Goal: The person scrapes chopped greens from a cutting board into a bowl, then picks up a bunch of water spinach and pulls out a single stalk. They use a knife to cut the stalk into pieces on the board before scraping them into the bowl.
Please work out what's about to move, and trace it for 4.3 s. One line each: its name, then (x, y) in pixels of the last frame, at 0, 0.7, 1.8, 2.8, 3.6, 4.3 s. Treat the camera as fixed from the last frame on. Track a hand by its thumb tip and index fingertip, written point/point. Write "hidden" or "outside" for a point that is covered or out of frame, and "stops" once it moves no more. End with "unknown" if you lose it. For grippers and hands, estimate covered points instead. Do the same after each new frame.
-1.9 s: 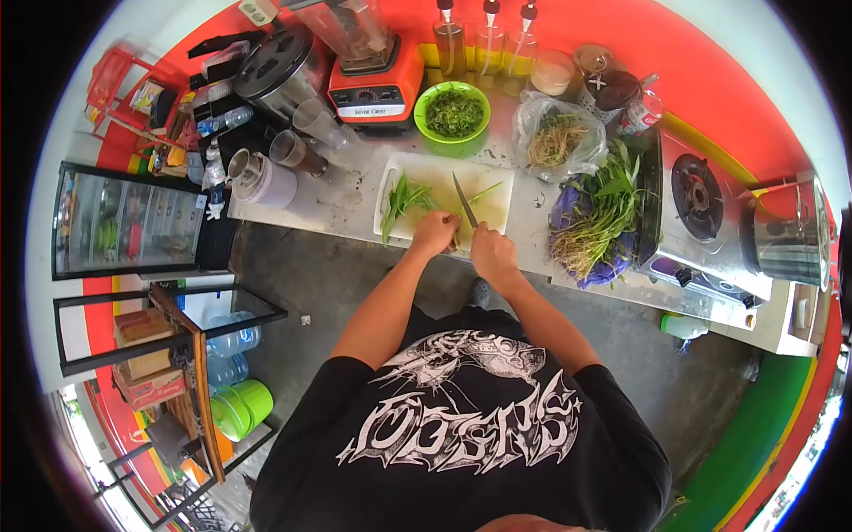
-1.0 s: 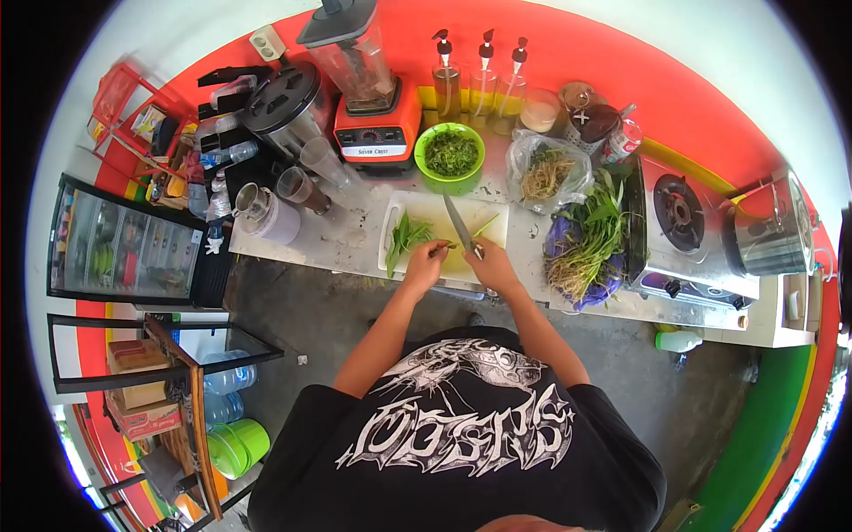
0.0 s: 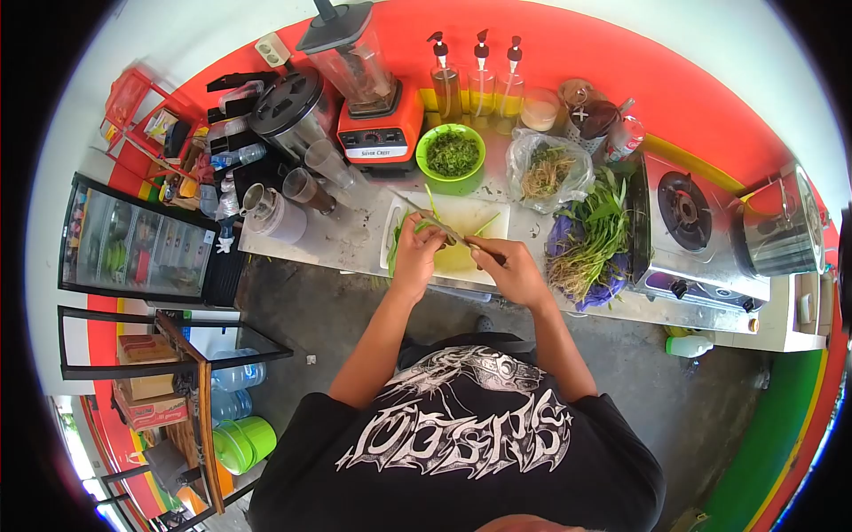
kitchen knife: (443, 227) (451, 254) (450, 257) (452, 253) (452, 256) (457, 258)
long water spinach stem piece: (434, 211) (443, 208) (454, 219) (459, 228) (466, 242) (481, 258)
left hand: (442, 227)/(435, 209) (447, 229)/(451, 215) (451, 237)/(460, 232) (453, 231)/(460, 235) (456, 236)/(464, 238) (469, 245)/(474, 244)
right hand: (477, 248)/(473, 238) (492, 275)/(488, 250) (486, 275)/(484, 251) (487, 271)/(483, 246) (485, 276)/(481, 250) (491, 280)/(489, 256)

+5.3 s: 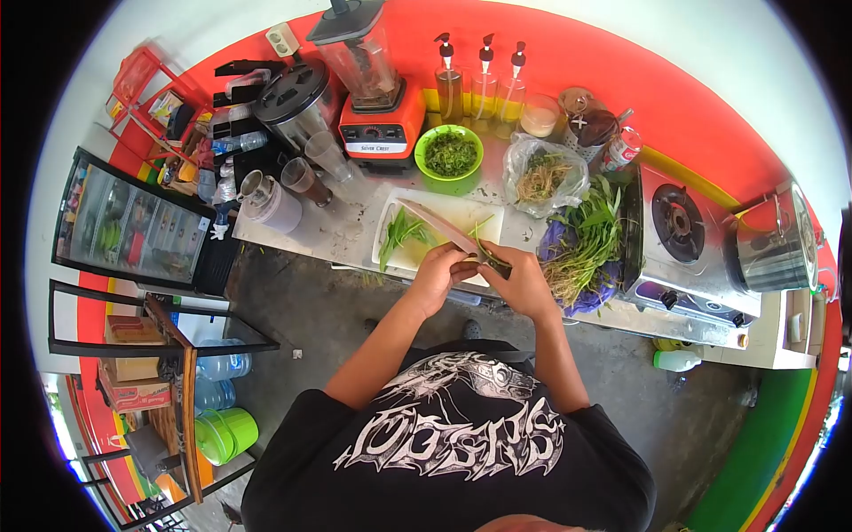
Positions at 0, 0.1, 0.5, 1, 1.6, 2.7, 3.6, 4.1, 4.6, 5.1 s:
kitchen knife: (454, 235) (452, 234) (447, 239) (456, 234) (496, 225) (532, 240) (438, 257) (460, 256) (469, 259) (477, 252)
long water spinach stem piece: (481, 257) (478, 257) (472, 250) (468, 251) (435, 243) hidden hidden hidden hidden hidden
short water spinach stem piece: (482, 223) (482, 223) (482, 223) (482, 223) (482, 223) (493, 233) (423, 208) (452, 211) (474, 220) (499, 220)
left hand: (464, 245)/(476, 242) (464, 248)/(477, 245) (473, 244)/(475, 246) (467, 249)/(471, 257) (437, 244)/(435, 248) (473, 237)/(473, 233) (431, 230)/(432, 226) (448, 232)/(448, 226) (457, 238)/(454, 231) (460, 220)/(467, 222)
right hand: (484, 265)/(487, 240) (483, 266)/(486, 236) (475, 268)/(479, 231) (486, 263)/(491, 236) (513, 256)/(521, 232) (543, 271)/(553, 253) (470, 282)/(470, 263) (489, 284)/(490, 265) (497, 285)/(496, 264) (503, 281)/(503, 262)

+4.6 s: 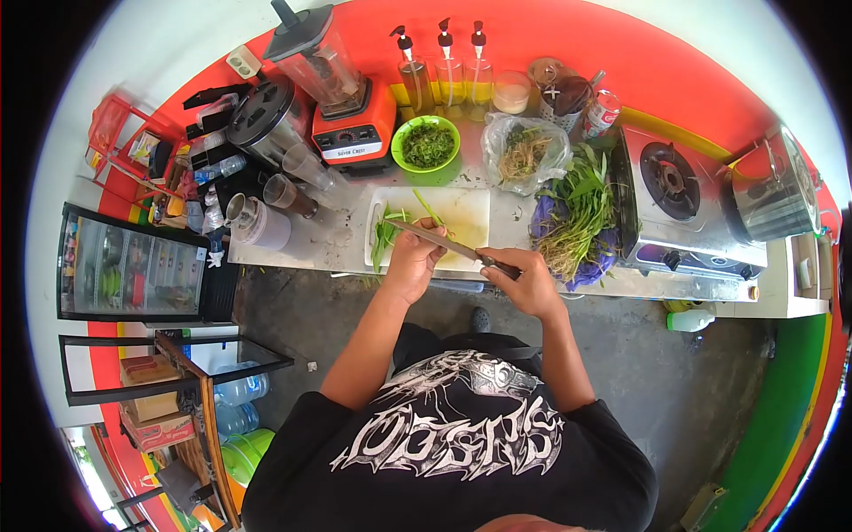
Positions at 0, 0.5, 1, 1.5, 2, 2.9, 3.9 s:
short water spinach stem piece: (427, 209) (440, 205) (443, 210) (446, 225) (452, 236) (464, 239) (476, 248)
left hand: (440, 228)/(436, 222) (440, 210)/(447, 211) (445, 210)/(449, 211) (441, 217)/(441, 219) (437, 218)/(432, 225) (440, 223)/(445, 221) (449, 221)/(462, 226)

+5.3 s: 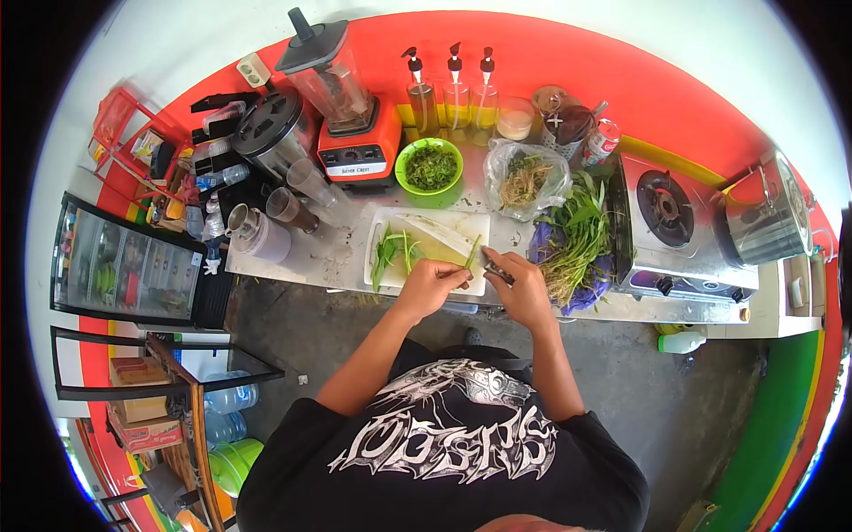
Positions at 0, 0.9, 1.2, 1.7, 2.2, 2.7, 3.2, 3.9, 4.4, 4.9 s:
kitchen knife: (458, 245) (500, 242) (474, 254) (471, 256) (458, 260) (447, 260) (446, 258) (443, 253) (441, 253) (438, 246)
short water spinach stem piece: (473, 254) (408, 256) (408, 256) (429, 257) (446, 264) (447, 263) (449, 262) (446, 261) stops
left hand: (468, 271)/(469, 273) (393, 264)/(386, 263) (378, 261)/(376, 261) (409, 260)/(405, 256) (432, 268)/(436, 258) stops
right hand: (491, 273)/(488, 247) (513, 274)/(517, 256) (486, 283)/(490, 266) (469, 283)/(479, 270) (453, 287)/(463, 288) (443, 288)/(455, 292) (442, 286)/(453, 287) (444, 281)/(455, 281) stops

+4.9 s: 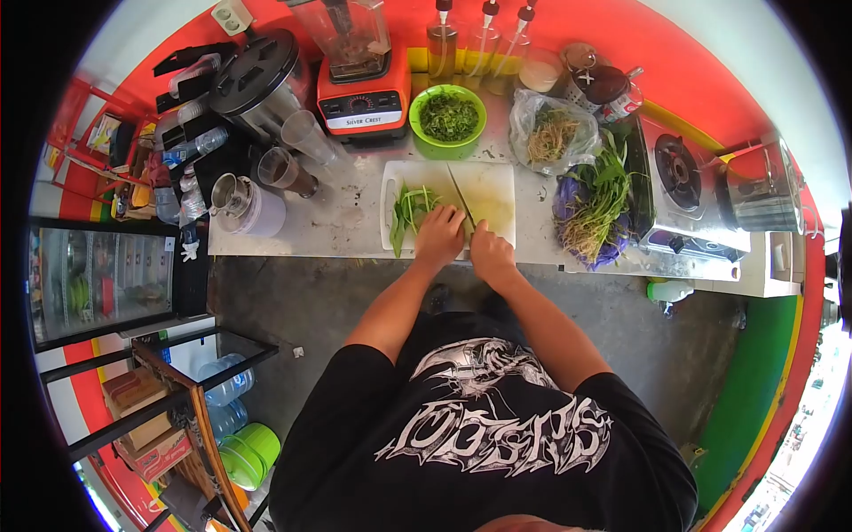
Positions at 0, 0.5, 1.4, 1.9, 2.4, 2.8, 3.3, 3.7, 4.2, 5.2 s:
kitchen knife: (465, 203) (467, 207) (488, 230) (482, 228) (475, 226) (480, 229) (478, 231) (475, 228) (473, 229) (486, 198)
right hand: (479, 243)/(485, 234) (481, 242)/(490, 235) (511, 251)/(518, 244) (504, 251)/(511, 243) (499, 253)/(505, 241) (502, 255)/(510, 243) (503, 257)/(508, 243) (500, 257)/(506, 245) (498, 258)/(505, 245) (499, 223)/(509, 215)

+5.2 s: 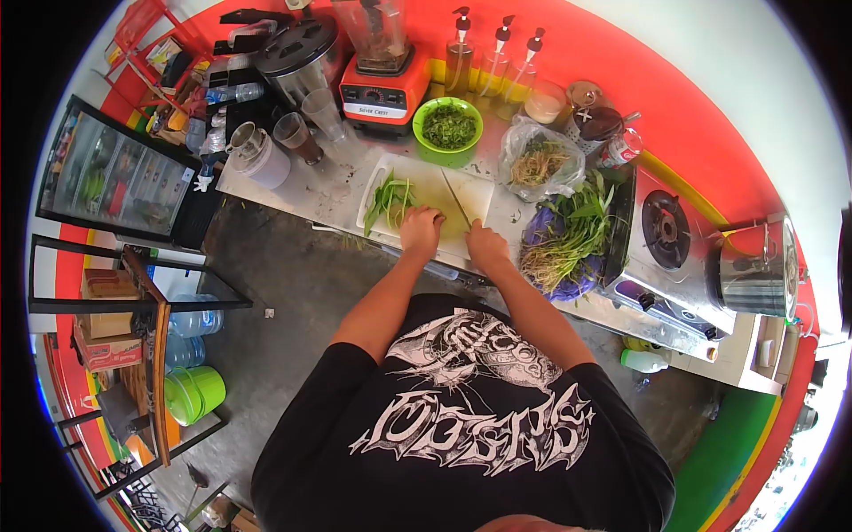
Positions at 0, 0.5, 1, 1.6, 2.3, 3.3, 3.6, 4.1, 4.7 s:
kitchen knife: (459, 205) (457, 210) (458, 225) (442, 210) (446, 222) (441, 223) (430, 207) (428, 202) (429, 210)
left hand: (441, 215)/(439, 212) (434, 230)/(435, 214) (422, 240)/(432, 223) (423, 243)/(431, 225) (421, 233)/(432, 227) stops
right hand: (465, 230)/(477, 227) (473, 232)/(485, 233) (474, 247)/(488, 246) (457, 236)/(470, 233) (460, 253)/(470, 247) (459, 258)/(467, 246) (450, 248)/(457, 229) (450, 249)/(454, 226) (446, 258)/(451, 236)

